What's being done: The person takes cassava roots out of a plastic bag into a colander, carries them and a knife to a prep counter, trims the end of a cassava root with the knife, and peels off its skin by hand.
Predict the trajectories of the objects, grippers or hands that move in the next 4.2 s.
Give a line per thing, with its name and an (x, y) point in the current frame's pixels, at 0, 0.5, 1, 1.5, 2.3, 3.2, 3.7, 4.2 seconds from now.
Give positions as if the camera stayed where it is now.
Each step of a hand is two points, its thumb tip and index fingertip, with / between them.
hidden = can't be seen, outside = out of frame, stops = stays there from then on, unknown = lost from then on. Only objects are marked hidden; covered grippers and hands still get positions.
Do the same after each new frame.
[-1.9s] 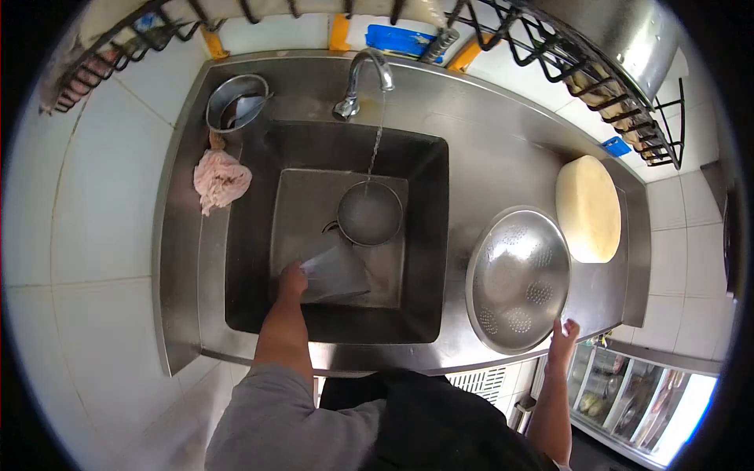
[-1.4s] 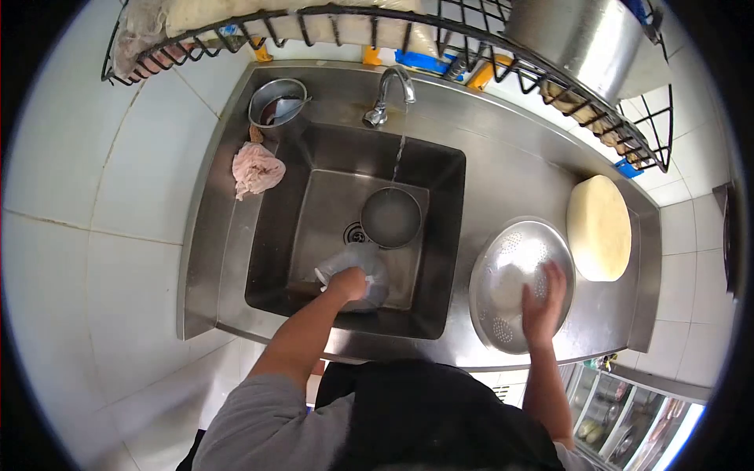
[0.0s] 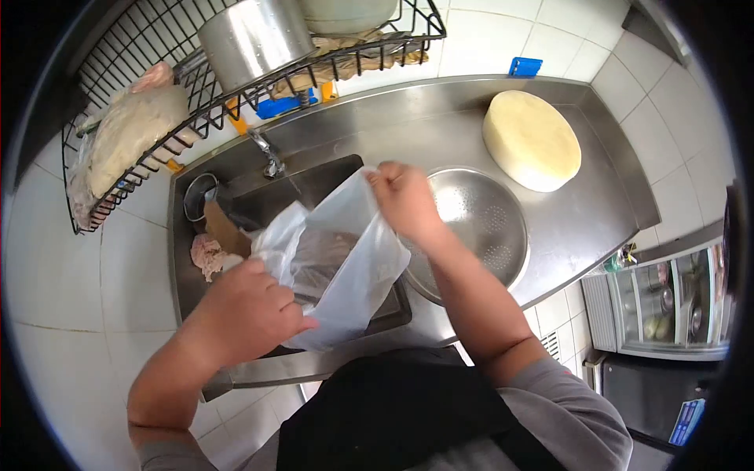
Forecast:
white plastic bag: (336, 261) (498, 208) (505, 230) (480, 222) (500, 243) (491, 245) (477, 247) (462, 227)
bunch of cassava roots: (300, 257) (480, 191) (499, 218) (476, 196) (485, 231) (486, 225) (481, 210) (481, 208)
left hand: (303, 329)/(275, 322) (459, 226)/(440, 210) (497, 212)/(481, 202) (445, 155)/(440, 158) (401, 168)/(388, 177) (444, 165)/(430, 173) (421, 158)/(408, 172) (222, 124)/(219, 135)
right hand: (367, 171)/(383, 190) (546, 154)/(547, 176) (517, 194)/(518, 178) (491, 184)/(493, 190) (554, 254)/(554, 266) (472, 209)/(483, 193) (478, 214)/(491, 202) (478, 234)/(492, 207)

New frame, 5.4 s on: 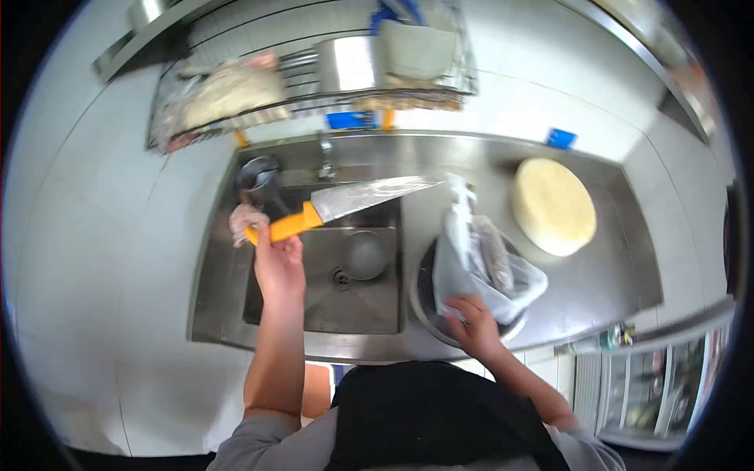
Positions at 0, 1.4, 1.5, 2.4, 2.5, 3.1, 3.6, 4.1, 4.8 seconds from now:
white plastic bag: (483, 266) (500, 275) (491, 271) (485, 264) (484, 265) (491, 264) (480, 264) (481, 253) (480, 278)
large steel colander: (469, 290) (486, 288) stops
orange-handled knife: (336, 206) (482, 262) (483, 284) (474, 292) (477, 296) (465, 301) (544, 326) (531, 313) (531, 313)
torn scrap of white plastic: hidden hidden hidden hidden hidden hidden (411, 223) (410, 223) (348, 215)
left hand: (259, 225)/(271, 222) (482, 218)/(478, 218) (464, 213)/(462, 214) (442, 265)/(442, 256) (444, 266)/(443, 259) (456, 249)/(453, 245) (422, 265)/(425, 256) (415, 264)/(417, 264) (323, 225)/(324, 222)
right hand: (446, 319)/(448, 300) (484, 277)/(484, 284) (486, 296)/(486, 304) (481, 314)/(482, 316) (484, 315)/(485, 318) (470, 308)/(471, 313) (540, 339)/(548, 328) (472, 292)/(474, 268) (496, 326)/(502, 325)

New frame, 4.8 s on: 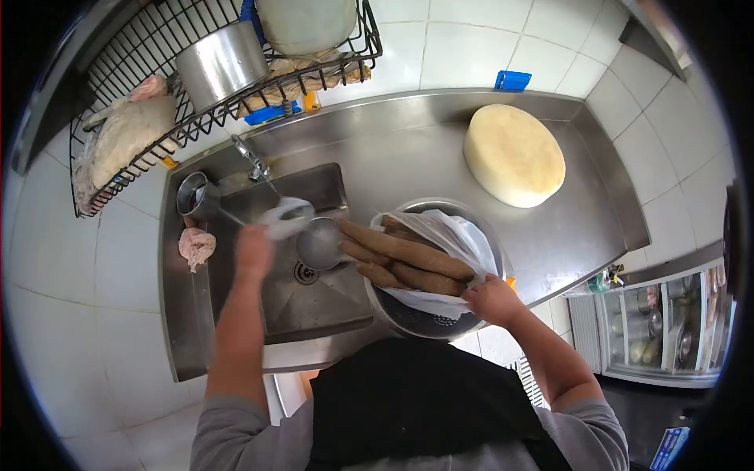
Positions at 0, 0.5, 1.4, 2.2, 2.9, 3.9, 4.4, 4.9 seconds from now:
white plastic bag: (442, 257) (470, 258) (467, 262) (489, 273) (395, 194) (450, 202) (489, 142) (489, 108)
large steel colander: (434, 268) (434, 268) (464, 272) (405, 259) (404, 253) (416, 236) stops
bunch of cassava roots: (410, 261) (410, 261) (443, 266) (431, 270) (391, 250) (410, 243) (429, 218) (429, 218)
long tapered cassava root: (406, 251) (406, 251) (444, 257) (430, 258) (372, 310) (429, 282) stops
torn scrap of white plastic: (286, 217) (339, 255) (404, 322) (345, 292) (356, 279) (351, 239) (439, 162) (455, 145)
left hand: (263, 235)/(263, 231) (341, 253)/(330, 254) (414, 304)/(419, 296) (343, 258)/(345, 254) (339, 240)/(345, 253) (365, 212)/(345, 192) (450, 120)/(455, 106) (467, 97)/(471, 76)
right hand: (468, 306)/(475, 304) (488, 313)/(496, 301) (498, 260)/(502, 265) (496, 230)/(486, 233) (411, 186)/(430, 189) (448, 258)/(452, 257) (517, 150)/(510, 135) (474, 123)/(474, 105)

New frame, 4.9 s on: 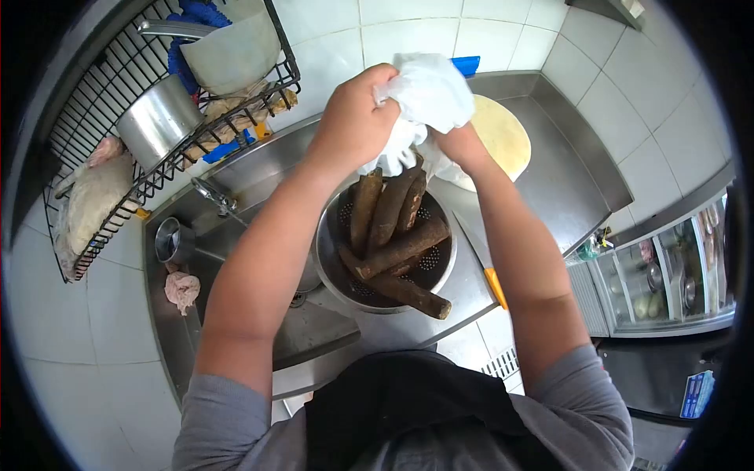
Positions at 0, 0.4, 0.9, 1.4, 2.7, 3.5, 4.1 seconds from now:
white plastic bag: (426, 104) (436, 100) (445, 123) (537, 275) (472, 456) hidden hidden
long tapered cassava root: (401, 288) (401, 288) (401, 288) (401, 288) (401, 288) (405, 288) (393, 226)
torn scrap of white plastic: (391, 153) (383, 170) (401, 171) hidden hidden hidden hidden
left hand: (393, 101)/(396, 77) (392, 120)/(385, 97) (436, 117)/(424, 110) (528, 294)/(524, 284) (493, 460)/(490, 444) (433, 316)/(437, 278) (407, 197)/(387, 189)
right hand: (418, 121)/(415, 103) (466, 108)/(463, 96) (456, 142)/(466, 113) (533, 295)/(543, 272) (480, 459)/outside (512, 368)/(518, 358) (467, 293)/(477, 273)

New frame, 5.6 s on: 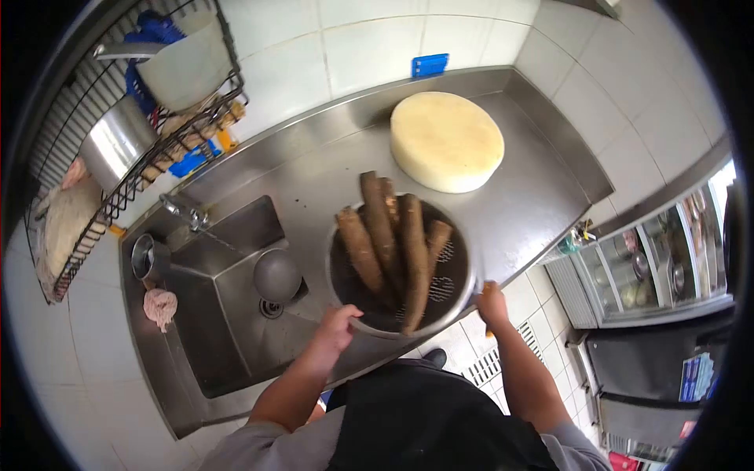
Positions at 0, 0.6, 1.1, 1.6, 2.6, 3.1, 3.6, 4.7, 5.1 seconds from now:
large steel colander: (399, 266) (568, 305) (621, 349) (626, 404) (588, 429) (542, 397) (530, 397) (534, 386) (539, 385)
bunch of cassava roots: (383, 245) (557, 274) (625, 330) (630, 396) (585, 437) (536, 411) (522, 409) (523, 400) (528, 399)
long tapered cassava root: (415, 261) (588, 314) (630, 360) (629, 414) (590, 432) (544, 401) (528, 398) (532, 383) (537, 382)
orange-handled knife: (484, 283) (569, 381) (564, 441) (551, 447) (467, 263) (479, 239) stops
small steel strainer bowl: hidden hidden hidden hidden (425, 304) (425, 304) (425, 304) (408, 292) (422, 281)
left hand: (351, 310)/(350, 308) (516, 315)/(514, 315) (609, 342)/(608, 340) (636, 381)/(634, 383) (615, 403)/(606, 410) (585, 388)/(572, 395) (568, 398)/(556, 403) (572, 396)/(561, 399) (575, 395)/(565, 398)
right hand: (480, 294)/(487, 282) (570, 380)/(562, 384) (570, 438)/(564, 439) (563, 443)/(553, 444) (486, 277)/(477, 263) (493, 252)/(481, 246) (479, 296)/(469, 291) (422, 292)/(420, 280) (440, 269)/(431, 255)

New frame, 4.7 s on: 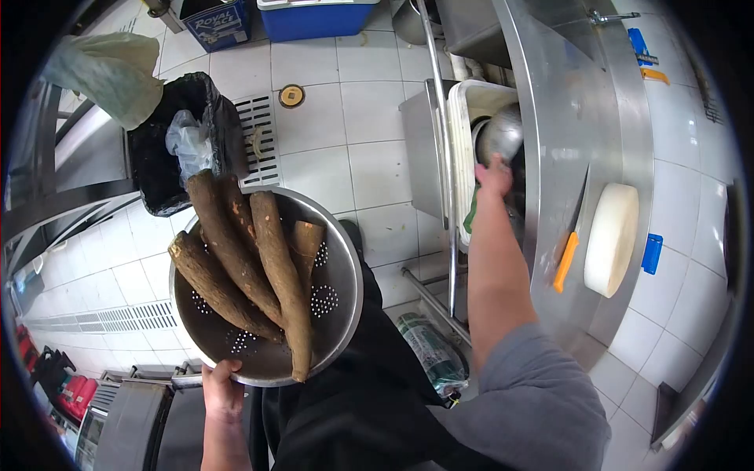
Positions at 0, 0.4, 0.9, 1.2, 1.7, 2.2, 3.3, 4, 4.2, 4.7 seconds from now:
large steel colander: (266, 286) (262, 297) (260, 309) (213, 348) (180, 421) (155, 426) (73, 402) hidden hidden hidden
bunch of cassava roots: (238, 261) (234, 272) (223, 286) (173, 335) (168, 425) (154, 435) (74, 408) hidden hidden hidden
long tapered cassava root: (284, 280) (279, 291) (266, 300) (214, 335) (172, 411) (145, 419) (67, 395) hidden hidden hidden
orange-handled knife: (574, 231) (574, 231) (574, 231) (569, 230) (383, 181) (150, 287) (28, 321) hidden hidden hidden
small steel strainer bowl: (502, 138) (510, 159) (508, 151) hidden hidden hidden hidden hidden hidden hidden
left hand: (233, 364)/(228, 338) (232, 372)/(226, 347) (237, 394)/(230, 368) (226, 430)/(214, 404) (218, 456)/(204, 444) (188, 449)/(186, 441) (87, 418)/(86, 412) unknown
right hand: (498, 153)/(496, 161) (522, 184)/(522, 186) (558, 232)/(572, 219) (556, 243)/(567, 238) (398, 230)/(410, 208) (158, 311)/(160, 289) unknown

